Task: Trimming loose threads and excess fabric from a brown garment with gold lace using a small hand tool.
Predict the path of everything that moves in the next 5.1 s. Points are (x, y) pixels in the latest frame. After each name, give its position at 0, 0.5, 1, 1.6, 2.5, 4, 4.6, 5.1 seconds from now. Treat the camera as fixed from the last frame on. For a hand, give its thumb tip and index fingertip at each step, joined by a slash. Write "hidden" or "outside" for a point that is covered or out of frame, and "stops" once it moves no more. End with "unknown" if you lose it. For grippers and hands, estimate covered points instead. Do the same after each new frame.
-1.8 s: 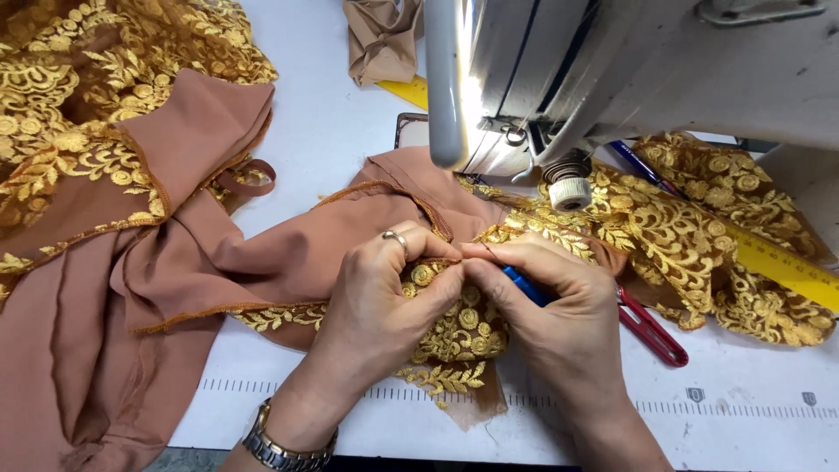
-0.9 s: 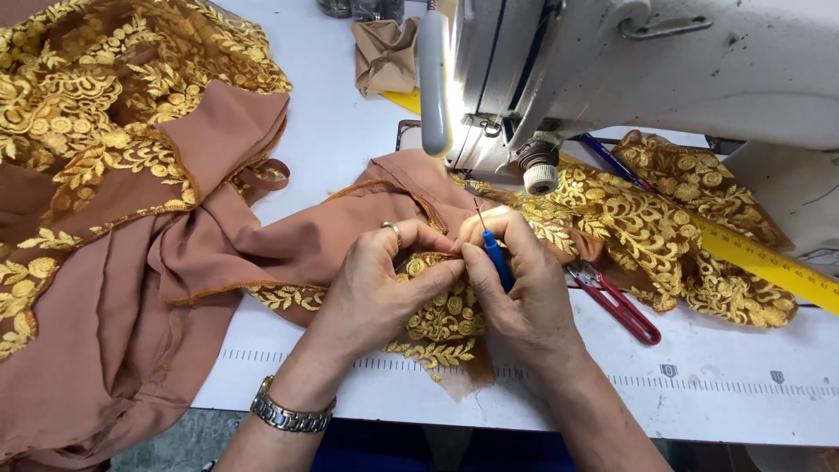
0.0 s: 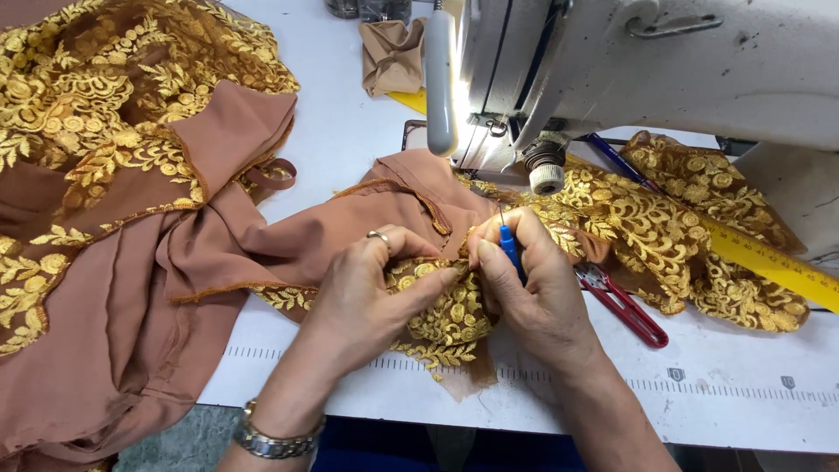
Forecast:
left hand: (453, 274)/(436, 267) (435, 273)/(433, 283) (432, 280)/(430, 289) (448, 273)/(440, 271) (448, 278)/(439, 276) (450, 282)/(446, 291) (420, 279)/(423, 293) (470, 298)/(461, 272)

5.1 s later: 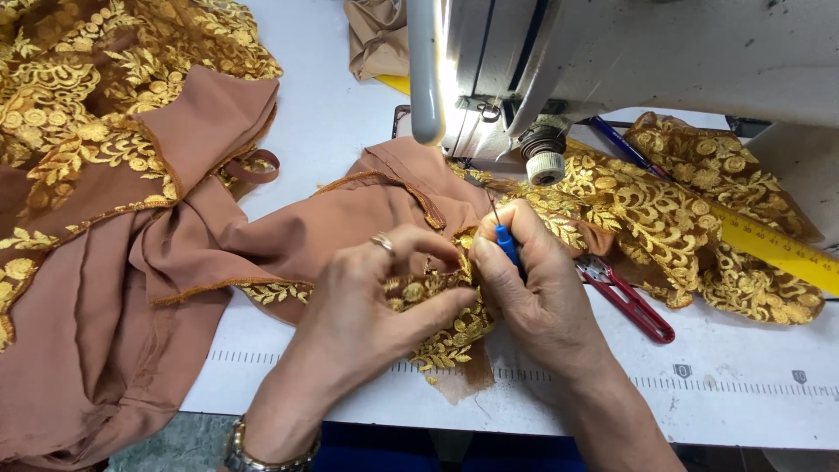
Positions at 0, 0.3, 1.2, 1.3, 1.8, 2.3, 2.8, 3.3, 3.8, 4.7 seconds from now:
blue-handled seam ripper: (506, 244) (519, 239) (538, 223) (538, 222) (509, 240) (480, 196) (466, 189) (504, 226) (496, 222) (486, 219)
brown garment with gold lace: (454, 320) (457, 303) (449, 288) (448, 287) (439, 274) (434, 253) (437, 245) (433, 245) (434, 247) (436, 257)
left hand: (467, 294)/(456, 266) (441, 278)/(442, 268) (463, 248)/(459, 246) (458, 242)/(455, 249) (435, 222)/(437, 240) (426, 212)/(426, 213) (421, 211)/(422, 209) (420, 212)/(419, 210) (421, 214)/(422, 210) (417, 213)/(430, 224)
right hand: (473, 242)/(487, 262) (484, 240)/(501, 256) (506, 223)/(503, 239) (505, 221)/(500, 235) (466, 234)/(472, 242) (456, 192)/(439, 192) (469, 196)/(439, 195) (464, 200)/(436, 191) (457, 203)/(441, 188) (445, 213)/(447, 217)

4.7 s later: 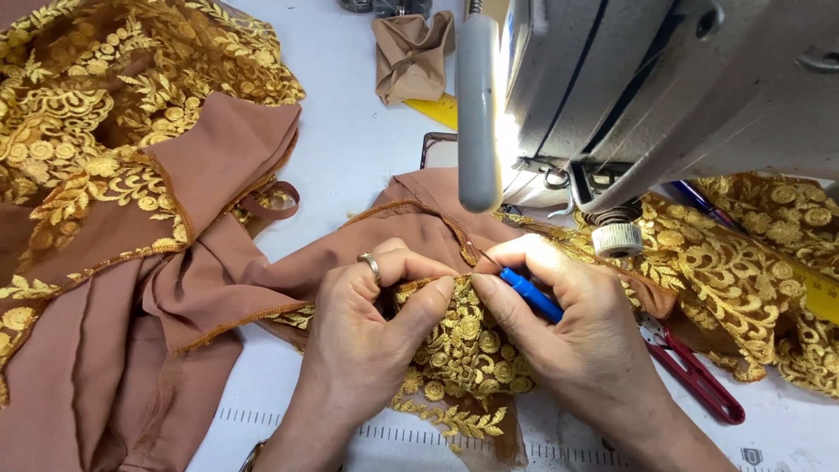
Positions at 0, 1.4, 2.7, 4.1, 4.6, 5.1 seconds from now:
blue-handled seam ripper: (527, 291) (537, 311) (529, 312) (516, 308) (516, 309) (522, 313)
brown garment with gold lace: (467, 333) (457, 321) (453, 326) (448, 331) (449, 332) (458, 338)
left hand: (446, 280)/(459, 291) (436, 268)/(447, 273) (437, 271)/(458, 275) (435, 271)/(447, 291) (436, 274)/(452, 292) (459, 290)/(458, 288)
right hand: (479, 281)/(480, 284) (484, 286)/(469, 269) (484, 291)/(474, 270) (478, 302)/(467, 275) (478, 305)/(469, 278) (475, 299)/(478, 269)

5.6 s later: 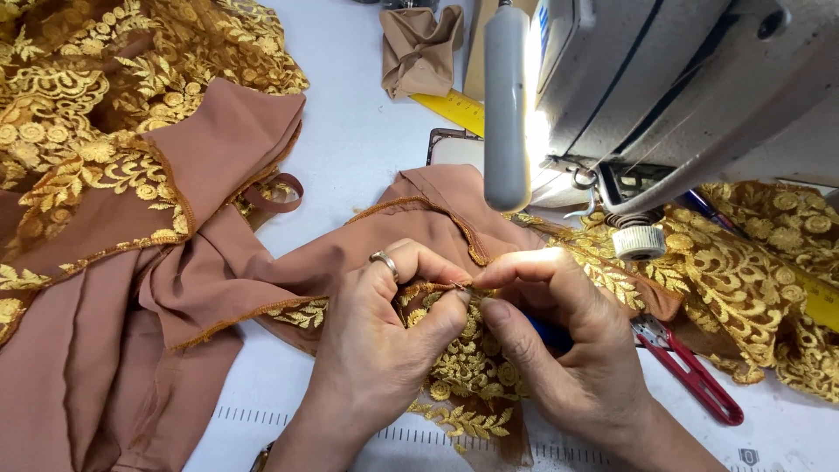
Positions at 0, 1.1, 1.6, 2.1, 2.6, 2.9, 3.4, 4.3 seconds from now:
blue-handled seam ripper: (540, 329) (543, 328) (548, 318) (556, 286) (561, 292) (539, 306) (559, 285) (552, 281)
brown garment with gold lace: (468, 345) (472, 347) (487, 358) (473, 333) (470, 332) (473, 344) (473, 332) (468, 321)
left hand: (451, 301)/(466, 292) (470, 293)/(467, 290) (480, 320)/(483, 326) (455, 282)/(461, 275) (454, 282)/(456, 281) (462, 297)/(473, 294) (459, 282)/(456, 285) (450, 270)/(462, 276)
right hand: (488, 309)/(485, 285) (488, 298)/(471, 270) (498, 274)/(488, 298) (490, 295)/(485, 249) (496, 290)/(505, 290) (495, 297)/(491, 290) (510, 278)/(504, 264) (505, 279)/(488, 245)

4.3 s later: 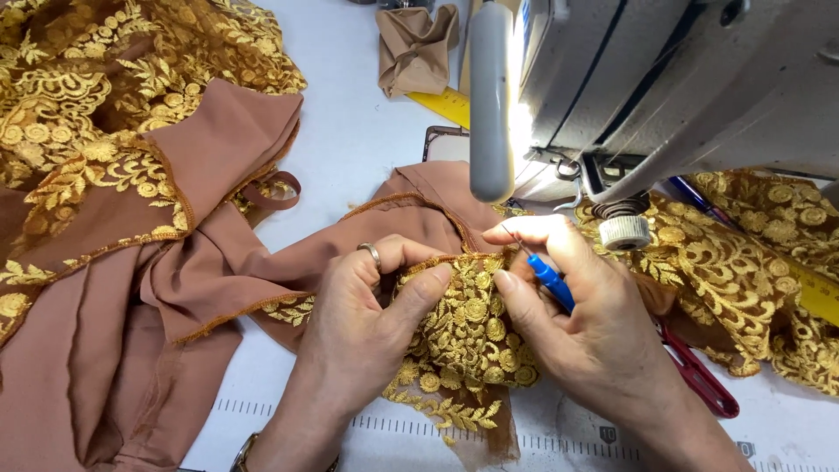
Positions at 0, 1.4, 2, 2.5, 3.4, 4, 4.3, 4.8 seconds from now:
blue-handled seam ripper: (548, 278) (538, 298) (535, 294) (552, 319) (545, 320) stops
right hand: (502, 277)/(485, 243) (489, 282)/(474, 248) (488, 281)/(487, 280) (499, 285)/(473, 260) (492, 287)/(466, 265) (491, 288)/(466, 265) (491, 288)/(467, 264) (485, 291)/(469, 268)

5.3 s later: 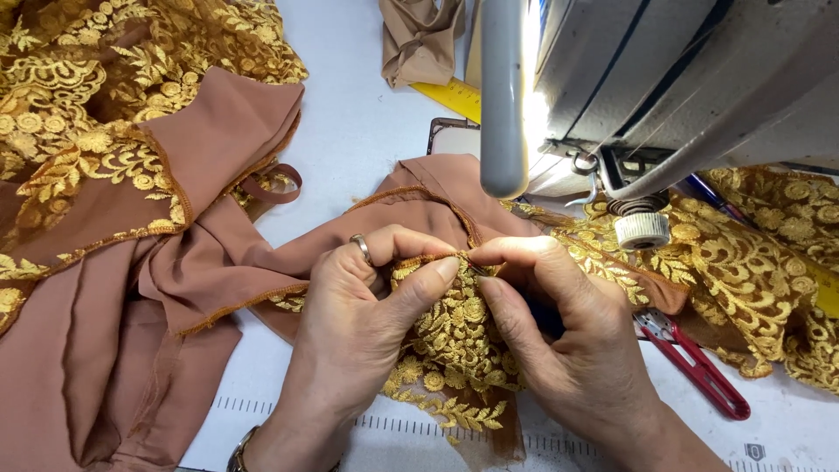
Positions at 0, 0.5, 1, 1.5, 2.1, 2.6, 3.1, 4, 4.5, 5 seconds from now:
left hand: (454, 263)/(457, 260) (456, 268)/(459, 263) (458, 267)/(461, 263) (461, 270)/(464, 265) (455, 267)/(451, 264) (442, 256)/(462, 265) (440, 255)/(464, 265) (439, 255)/(458, 270) (443, 259)/(462, 273) (448, 260)/(460, 276)

